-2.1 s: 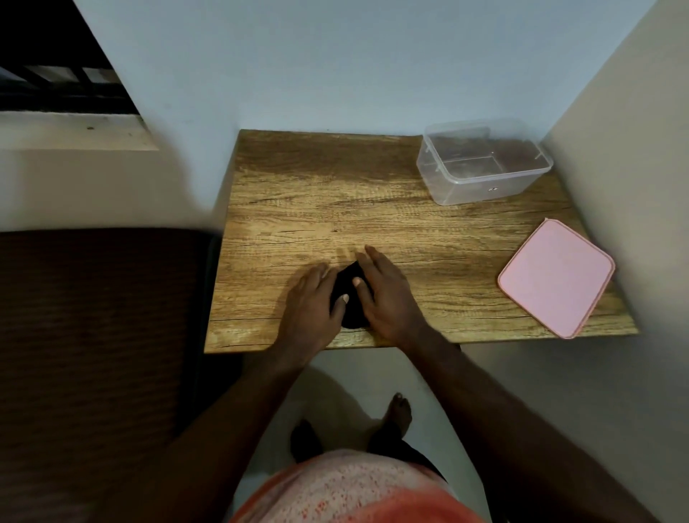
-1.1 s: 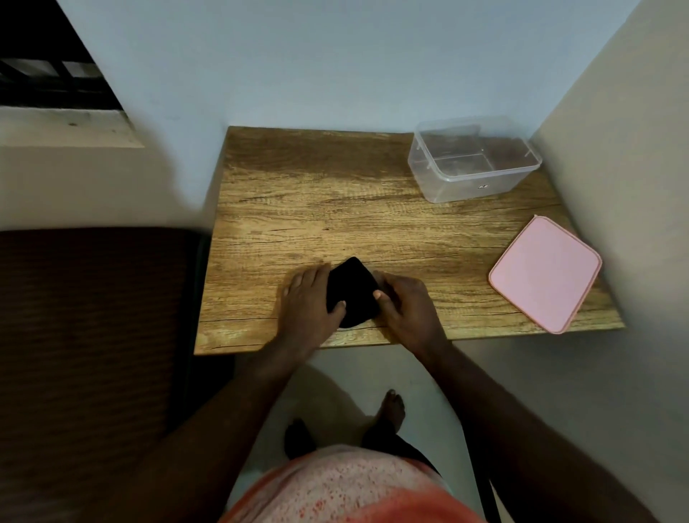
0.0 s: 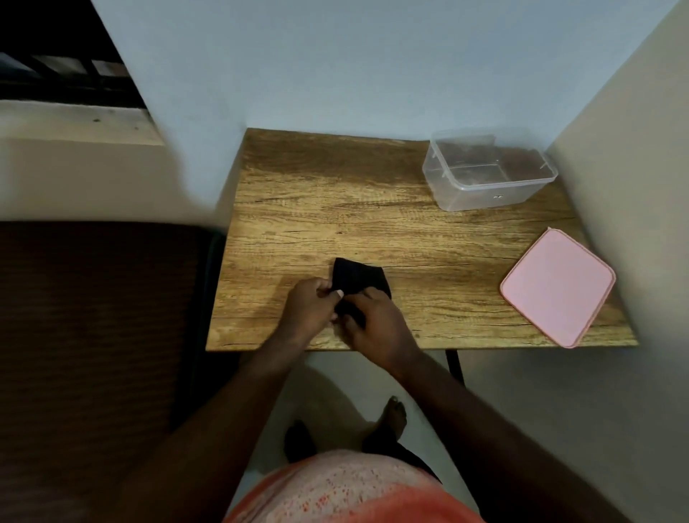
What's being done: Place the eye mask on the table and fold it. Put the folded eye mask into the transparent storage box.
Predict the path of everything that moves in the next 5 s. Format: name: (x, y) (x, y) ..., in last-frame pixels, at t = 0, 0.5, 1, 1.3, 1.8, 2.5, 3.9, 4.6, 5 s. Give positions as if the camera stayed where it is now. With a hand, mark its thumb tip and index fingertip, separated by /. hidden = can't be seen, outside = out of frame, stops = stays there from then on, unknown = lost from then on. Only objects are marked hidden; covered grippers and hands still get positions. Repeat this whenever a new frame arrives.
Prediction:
transparent storage box: (487, 171) (487, 171) (487, 171) (487, 171) (487, 171) (487, 171) (494, 159) (424, 175) (389, 202)
left hand: (339, 289)/(338, 290) (341, 293)/(335, 259) (350, 289)/(347, 260) (341, 290)/(332, 260) (340, 288)/(330, 288) (351, 291)/(342, 261) (467, 200)/(479, 180) (397, 205)/(387, 206) (364, 232)/(354, 231)
right hand: (346, 316)/(341, 299) (353, 293)/(359, 261) (360, 294)/(373, 265) (363, 304)/(387, 271) (385, 300)/(388, 293) (361, 293)/(370, 263) (525, 198)/(526, 171) (437, 210)/(446, 211) (408, 236)/(419, 239)

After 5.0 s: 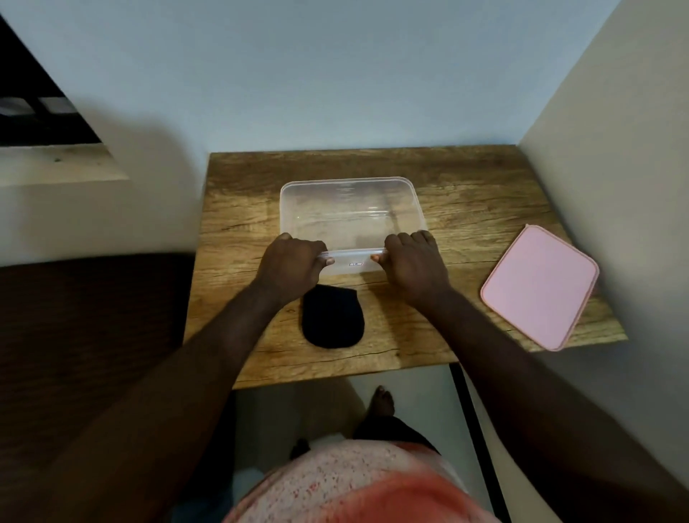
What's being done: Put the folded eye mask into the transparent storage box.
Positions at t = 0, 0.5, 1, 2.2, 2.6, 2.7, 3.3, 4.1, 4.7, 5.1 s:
black eye mask: (333, 317) (333, 317) (331, 316) (331, 243) (327, 227) (322, 229) (318, 239) (305, 248) stops
left hand: (331, 254)/(322, 254) (332, 268)/(324, 253) (318, 303)/(296, 290) (319, 229)/(292, 185) (280, 209)/(269, 203) (281, 219)/(275, 217) (282, 226)/(280, 223) (280, 226)/(281, 221) (283, 222)/(271, 211) (365, 217)/(367, 212)
right hand: (377, 253)/(391, 254) (372, 264)/(384, 242) (336, 322)/(341, 290) (346, 255)/(344, 220) (336, 228)/(329, 201) (333, 227)/(324, 202) (324, 251)/(324, 218) (298, 260)/(295, 239) (307, 259)/(307, 235) (380, 210)/(379, 210)

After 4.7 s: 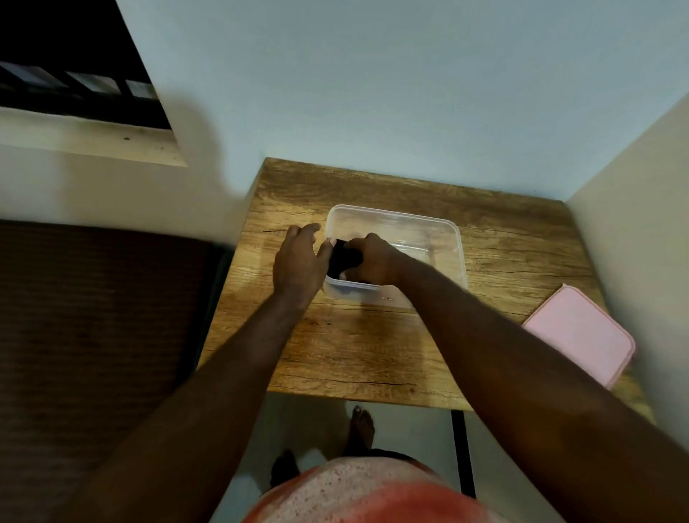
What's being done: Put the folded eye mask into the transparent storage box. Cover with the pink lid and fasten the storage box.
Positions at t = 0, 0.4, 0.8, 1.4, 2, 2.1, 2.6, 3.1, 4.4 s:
black eye mask: (343, 260) (354, 270) stops
pink lid: (581, 334) (581, 334) (581, 334) (617, 393) (670, 402) (660, 405) (612, 376) (528, 361) (424, 252)
left hand: (328, 237)/(317, 224) (415, 250)/(418, 246) (475, 373)/(479, 359) (498, 417)/(502, 387) (545, 381)/(571, 357) (557, 362)/(575, 348) (478, 328)/(486, 315) (432, 322)/(431, 306) (351, 252)/(348, 248)
right hand: (341, 276)/(345, 253) (427, 245)/(425, 244) (532, 367)/(533, 362) (565, 446)/(557, 425) (598, 394)/(589, 375) (607, 385)/(596, 369) (622, 381)/(652, 372) (587, 364)/(585, 335) (488, 271)/(497, 253)

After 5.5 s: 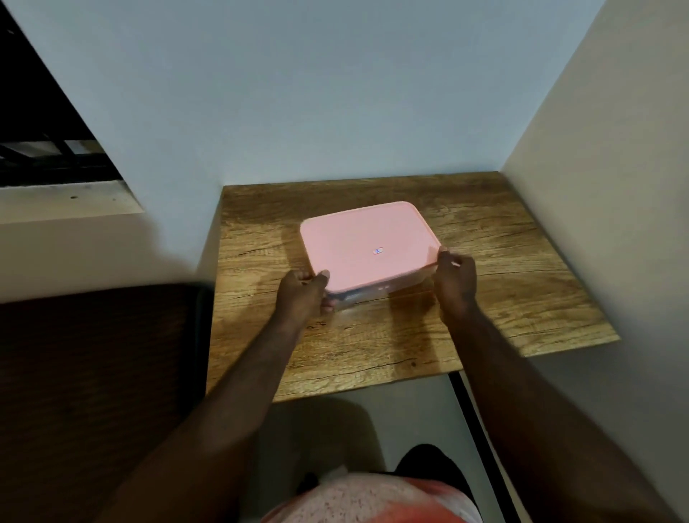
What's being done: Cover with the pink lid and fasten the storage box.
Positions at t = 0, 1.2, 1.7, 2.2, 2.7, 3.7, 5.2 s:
transparent storage box: (376, 285) (366, 293) (379, 270) (348, 283) (381, 292) (347, 301) (333, 289)
pink lid: (370, 246) (366, 244) (375, 246) (348, 252) (373, 255) (354, 260) (331, 253)
left hand: (326, 273)/(316, 276) (325, 266)/(317, 283) (374, 290)/(370, 309) (328, 268)/(323, 280) (330, 289)/(324, 300) (307, 259)/(292, 274) (353, 298)/(362, 314)
right hand: (444, 249)/(451, 256) (396, 277)/(398, 297) (379, 291)/(367, 316) (384, 294)/(389, 315) (434, 259)/(430, 275) (376, 299)/(386, 318) (393, 276)/(388, 303)

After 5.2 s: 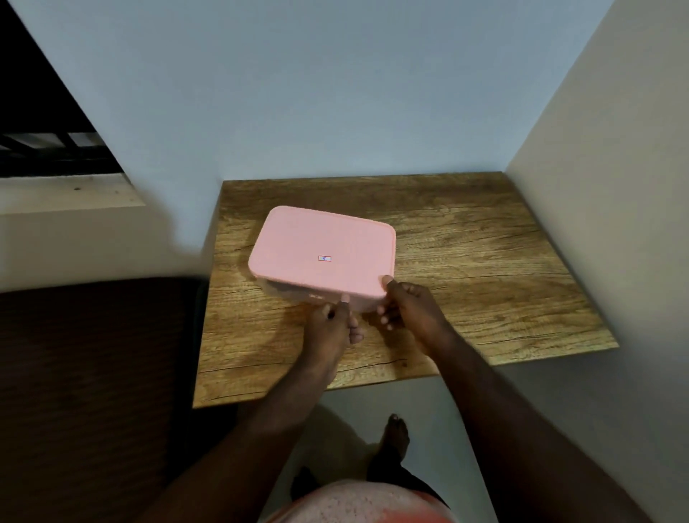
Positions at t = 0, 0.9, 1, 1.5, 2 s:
transparent storage box: (321, 287) (317, 247) (309, 234) (298, 204) (300, 204)
pink lid: (324, 251) (314, 212) (307, 198) (298, 169) (298, 169)
left hand: (345, 297)/(353, 313) (284, 256)/(283, 209) (277, 240)/(276, 195) (271, 207)/(267, 165) (269, 207)/(268, 166)
right hand: (386, 275)/(380, 303) (331, 247)/(338, 203) (323, 232)/(331, 190) (310, 202)/(317, 164) (311, 203)/(318, 166)

